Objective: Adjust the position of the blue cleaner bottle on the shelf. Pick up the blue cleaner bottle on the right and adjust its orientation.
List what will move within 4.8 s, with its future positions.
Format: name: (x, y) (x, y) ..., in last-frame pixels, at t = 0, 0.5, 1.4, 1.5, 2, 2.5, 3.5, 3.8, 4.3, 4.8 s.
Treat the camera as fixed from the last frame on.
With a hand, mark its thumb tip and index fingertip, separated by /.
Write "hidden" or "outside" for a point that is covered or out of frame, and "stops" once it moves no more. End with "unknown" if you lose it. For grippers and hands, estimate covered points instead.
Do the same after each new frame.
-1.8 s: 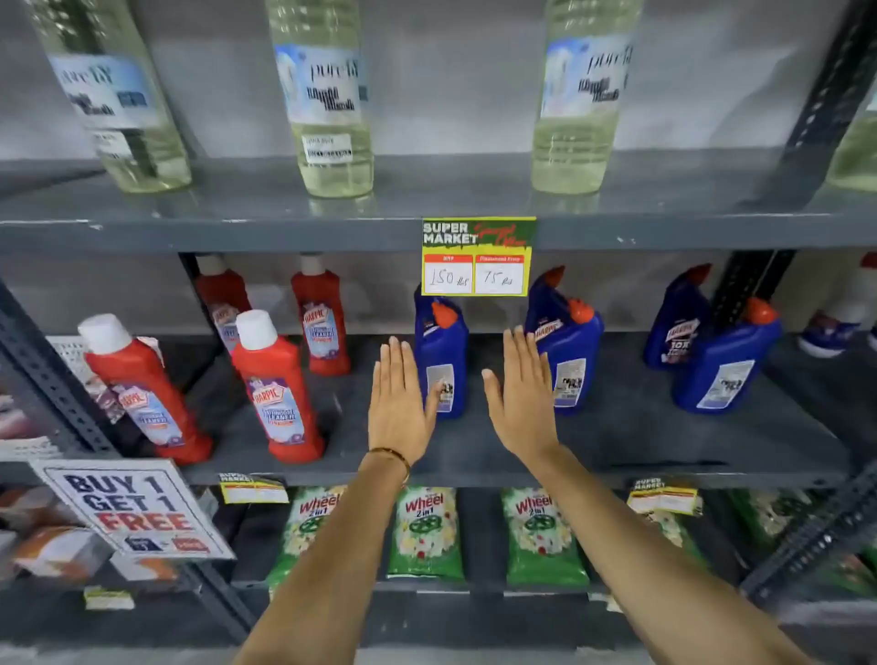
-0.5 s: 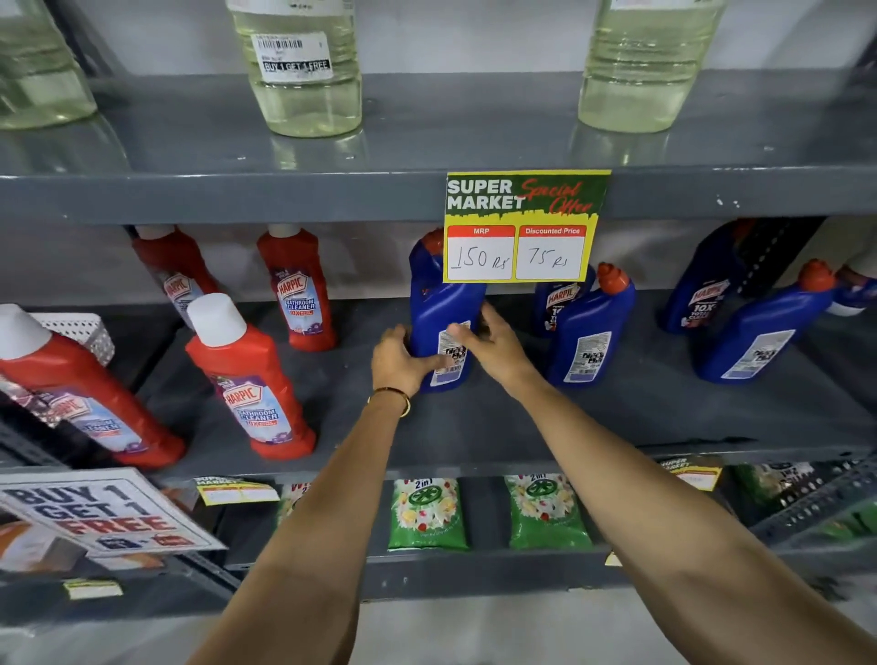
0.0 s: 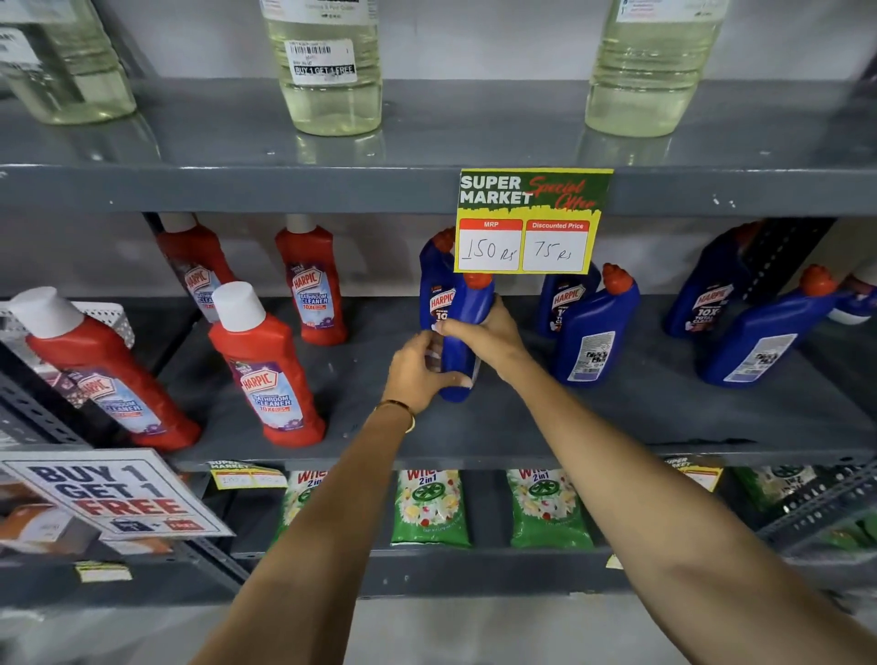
blue Harpic cleaner bottle: (463, 336) (464, 341) (450, 342) stops
blue Harpic cleaner bottle: (596, 328) (596, 328) (596, 328) (596, 328) (596, 328) (593, 326) (626, 315) (628, 326) (615, 323) (600, 336)
left hand: (471, 381)/(447, 346) (484, 388)/(454, 341) (463, 373)/(427, 358) (463, 371)/(425, 359) (516, 387)/(472, 369) (590, 366)/(541, 336) (631, 362)/(596, 343) (631, 386)/(596, 334) (645, 372)/(577, 340) (595, 367)/(567, 358)
right hand: (435, 325)/(464, 300) (449, 345)/(446, 316) (453, 341)/(449, 301) (453, 341)/(451, 298) (576, 341)/(605, 323) (601, 334)/(602, 320) (599, 321)/(620, 292) (620, 338)/(619, 300) (621, 333)/(616, 303) (617, 347)/(599, 305)

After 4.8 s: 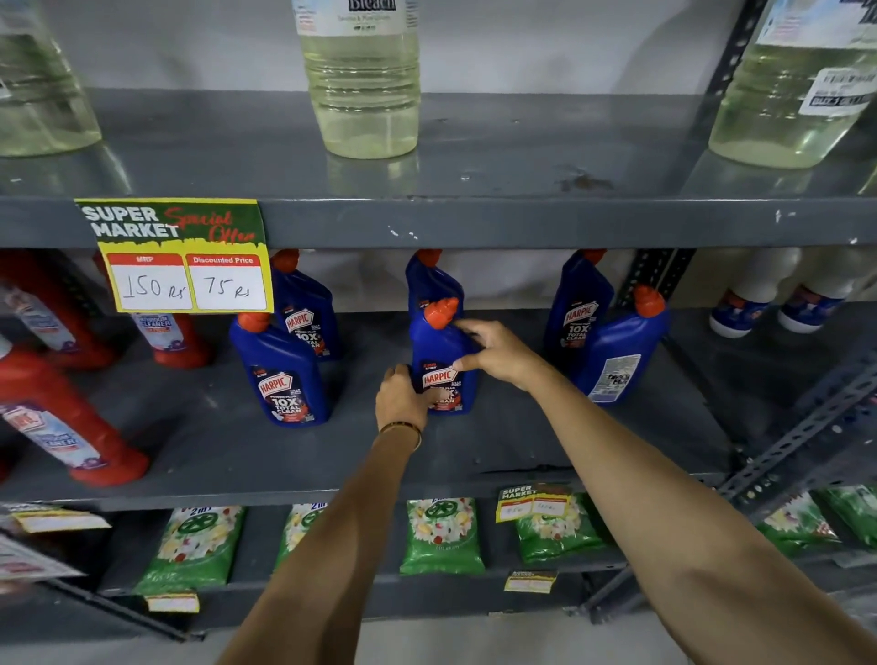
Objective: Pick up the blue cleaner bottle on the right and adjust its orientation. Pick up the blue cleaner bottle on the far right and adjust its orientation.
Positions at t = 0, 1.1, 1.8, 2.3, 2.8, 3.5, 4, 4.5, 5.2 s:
blue Harpic cleaner bottle: (619, 350) (615, 350) (623, 344) (626, 356) (618, 339) (602, 354) (601, 356) (604, 356) (623, 391)
left hand: (441, 391)/(416, 382) (590, 401)/(553, 373) (628, 382)/(596, 366) (637, 416)/(620, 377) (657, 395)/(600, 359) (605, 389)/(574, 377) (595, 385)/(579, 385) (606, 362)/(579, 375) (618, 415)/(600, 414)
right hand: (453, 371)/(443, 326) (625, 372)/(670, 355) (611, 347)/(625, 327) (624, 363)/(624, 329) (617, 347)/(615, 318) (623, 359)/(600, 324) (638, 387)/(625, 367) (640, 360)/(609, 366) (651, 407)/(626, 403)

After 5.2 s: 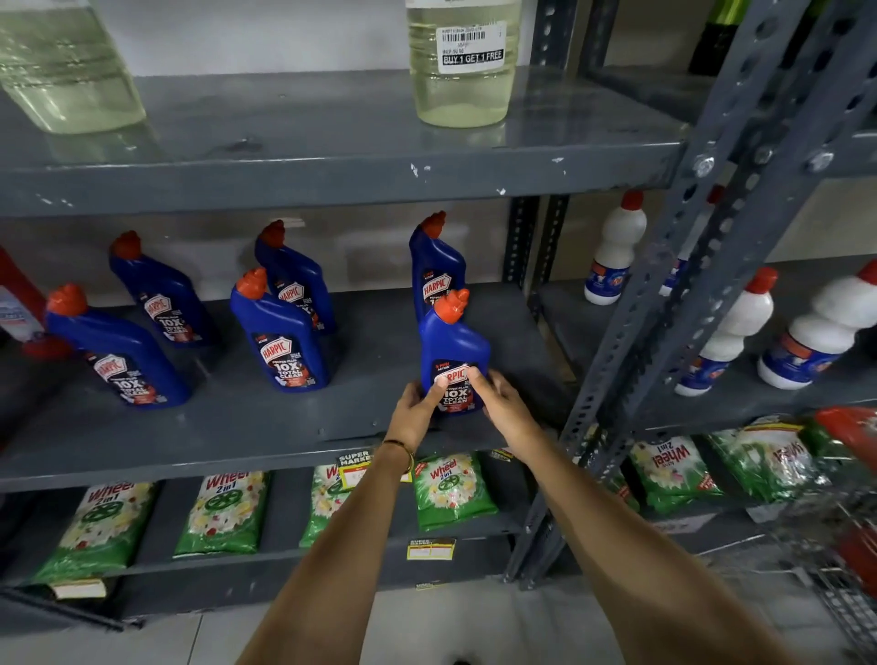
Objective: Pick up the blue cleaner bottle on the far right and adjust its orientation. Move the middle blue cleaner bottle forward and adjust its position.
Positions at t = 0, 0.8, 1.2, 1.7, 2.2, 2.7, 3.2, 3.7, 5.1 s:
blue Harpic cleaner bottle: (278, 336) (278, 336) (278, 336) (278, 336) (278, 336) (278, 336) (280, 334) (278, 340) (270, 379)
left hand: (444, 380)/(439, 381) (441, 388)/(437, 390) (439, 388)/(432, 388) (441, 392)/(436, 391) (395, 398)/(386, 396) (251, 395)/(258, 402) (267, 367)/(261, 363) (271, 371)/(277, 370) (259, 412)/(264, 398)
right hand: (465, 368)/(464, 368) (464, 382)/(464, 373) (464, 383)/(468, 373) (461, 390)/(464, 376) (451, 412)/(477, 402) (324, 393)/(351, 402) (299, 362)/(331, 355) (300, 371)/(314, 354) (293, 420)/(305, 402)

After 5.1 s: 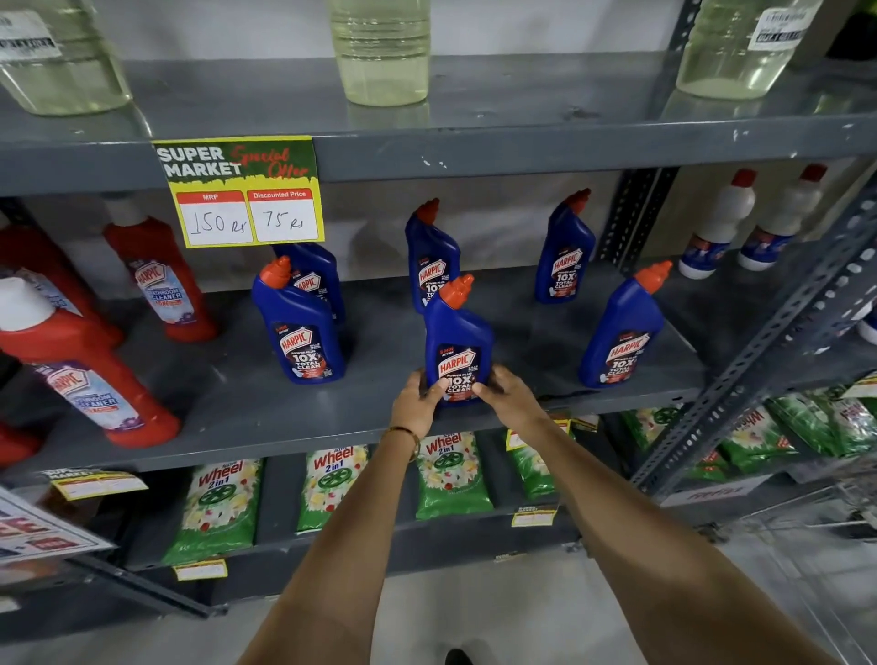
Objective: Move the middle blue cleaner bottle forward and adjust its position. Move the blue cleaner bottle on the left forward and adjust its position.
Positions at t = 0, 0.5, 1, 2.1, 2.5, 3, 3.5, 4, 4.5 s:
blue Harpic cleaner bottle: (297, 326) (297, 326) (297, 326) (297, 326) (299, 324) (296, 337) (295, 365) stops
left hand: (444, 377)/(433, 367) (445, 379)/(434, 370) (447, 380)/(433, 370) (276, 384)/(276, 393) (295, 360)/(292, 354) (294, 372)/(290, 364) (290, 403)/(285, 395) (289, 415)/(282, 401) (287, 414)/(282, 406)
right hand: (471, 385)/(472, 370) (474, 388)/(478, 373) (474, 386)/(476, 374) (342, 383)/(373, 382) (328, 360)/(347, 349) (317, 381)/(328, 359) (317, 411)/(331, 389) (325, 422)/(332, 404) (324, 422)/(333, 404)

